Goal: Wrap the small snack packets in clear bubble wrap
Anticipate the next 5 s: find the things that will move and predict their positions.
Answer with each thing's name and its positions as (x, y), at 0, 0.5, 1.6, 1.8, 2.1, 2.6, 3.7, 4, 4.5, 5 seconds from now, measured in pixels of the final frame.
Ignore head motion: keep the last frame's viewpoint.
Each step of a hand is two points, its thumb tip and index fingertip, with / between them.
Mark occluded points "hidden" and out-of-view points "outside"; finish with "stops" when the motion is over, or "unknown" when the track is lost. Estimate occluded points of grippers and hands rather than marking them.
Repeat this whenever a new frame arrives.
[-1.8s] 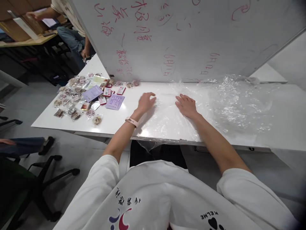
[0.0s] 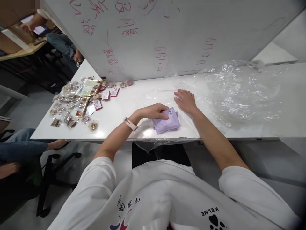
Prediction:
purple snack packets: (167, 121) (167, 122) (169, 123) (169, 124) (170, 123) (167, 122) (164, 120) (166, 113) (163, 112) (169, 119)
clear plastic wrap sheet: (165, 114) (162, 117) (169, 110) (168, 109) (167, 109) (166, 109) (167, 108) (167, 105) (164, 103) (171, 105)
left hand: (168, 118)/(163, 117) (147, 150)/(143, 158) (175, 128)/(176, 121) (172, 136)/(173, 117) (171, 133)/(172, 117) (159, 124)/(158, 122) (160, 126)/(157, 117) (154, 109)/(152, 109) (143, 113)/(139, 116) (174, 128)/(174, 114)
right hand: (175, 98)/(173, 94) (179, 99)/(175, 94) (171, 124)/(168, 119) (176, 120)/(173, 117) (175, 130)/(172, 118) (176, 124)/(174, 119) (173, 122)/(170, 118) (172, 105)/(174, 100) (162, 120)/(160, 109) (167, 122)/(163, 116)

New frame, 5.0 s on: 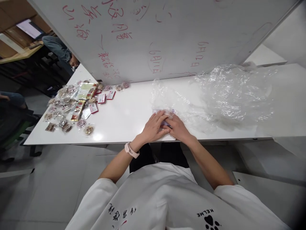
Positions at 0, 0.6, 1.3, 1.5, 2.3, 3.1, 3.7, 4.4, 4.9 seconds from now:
purple snack packets: (165, 121) (166, 121) (163, 119) (161, 117) (161, 108) (163, 110) (168, 115) (283, 44) (253, 65)
clear plastic wrap sheet: (166, 107) (166, 107) (161, 108) (160, 109) (161, 106) (163, 110) (168, 115) (283, 44) (253, 65)
left hand: (170, 131)/(169, 117) (163, 126)/(167, 121) (159, 117)/(157, 117) (158, 110)/(155, 110) (155, 104)/(151, 102) (163, 116)/(164, 104) (165, 118)/(169, 110) (165, 111)/(169, 109) (165, 111)/(168, 109)
right hand: (163, 125)/(159, 119) (169, 121)/(167, 113) (166, 117)/(167, 112) (165, 114)/(165, 107) (163, 101)/(166, 104) (164, 101)/(158, 99) (172, 120)/(168, 111) (289, 39)/(299, 33) (246, 73)/(258, 63)

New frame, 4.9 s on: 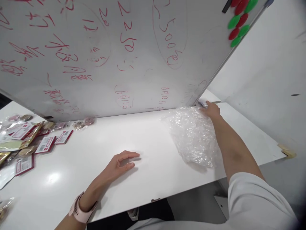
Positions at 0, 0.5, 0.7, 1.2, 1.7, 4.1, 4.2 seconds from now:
clear plastic wrap sheet: hidden hidden hidden (173, 146) (133, 159) (115, 168) (118, 169)
left hand: (135, 163)/(139, 157) (134, 158)/(139, 155) (134, 158)/(138, 155) (126, 156)/(135, 147) (100, 150)/(96, 141) (51, 152)/(48, 145) (73, 161)/(68, 143)
right hand: (201, 110)/(207, 102) (194, 103)/(198, 96) (203, 104)/(204, 98) (152, 172)/(149, 151) outside (120, 121)/(126, 123) (118, 107)/(130, 105)

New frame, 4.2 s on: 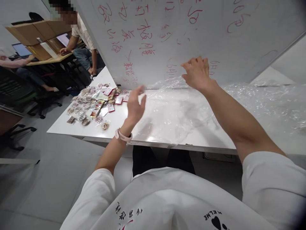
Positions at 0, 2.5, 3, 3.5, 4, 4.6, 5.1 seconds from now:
clear plastic wrap sheet: (167, 114) (163, 118) (171, 118) (174, 119) (176, 116) (173, 113) (173, 114)
long gold and red snack packets: (97, 109) (131, 87) (180, 124) (175, 125) (175, 127) (173, 125) (173, 125)
left hand: (148, 98)/(145, 88) (128, 96)/(128, 89) (176, 134)/(177, 117) (167, 141)/(167, 142) (165, 121)/(165, 123) (162, 121)/(162, 115) (166, 121)/(170, 118)
right hand: (179, 66)/(182, 70) (171, 112)/(168, 109) (187, 100)/(181, 101) (194, 145)/(190, 141) (189, 131)/(186, 125) (176, 131)/(178, 114) (179, 127)/(177, 123)

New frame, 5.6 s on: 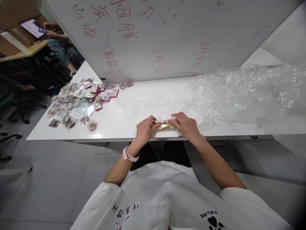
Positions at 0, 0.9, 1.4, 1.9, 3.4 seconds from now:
clear plastic wrap sheet: (161, 114) (161, 114) (162, 115) (160, 115) (146, 116)
long gold and red snack packets: (164, 125) (167, 121) (165, 120) (161, 119) (152, 122)
heap of crumpled clear wrap: (249, 96) (249, 96) (254, 93) (246, 96) (246, 96)
left hand: (158, 124)/(156, 122) (163, 125)/(166, 117) (158, 122)/(161, 119) (154, 118)/(153, 123) (134, 121)/(136, 117)
right hand: (170, 120)/(171, 117) (170, 115)/(172, 114) (246, 101)/(244, 100) (237, 109)/(256, 90) (160, 123)/(156, 117)

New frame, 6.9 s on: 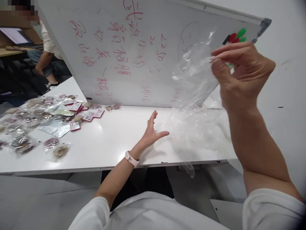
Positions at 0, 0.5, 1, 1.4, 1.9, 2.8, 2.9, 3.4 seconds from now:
clear plastic wrap sheet: (192, 83) (116, 152) (126, 139) (131, 131) (136, 137) (133, 138) (133, 138) (130, 138)
small clear packet with round brown snack: (60, 151) (60, 151) (60, 151) (60, 151) (60, 151) (60, 151) (60, 151) (77, 141)
left hand: (168, 131)/(157, 110) (106, 141)/(116, 132) (150, 143)/(153, 121) (155, 145)/(156, 139) (83, 141)/(81, 144) (59, 120)/(62, 116) (47, 133)/(49, 128) (82, 139)/(83, 134)
right hand: (212, 62)/(209, 62) (118, 180)/(113, 177) unknown

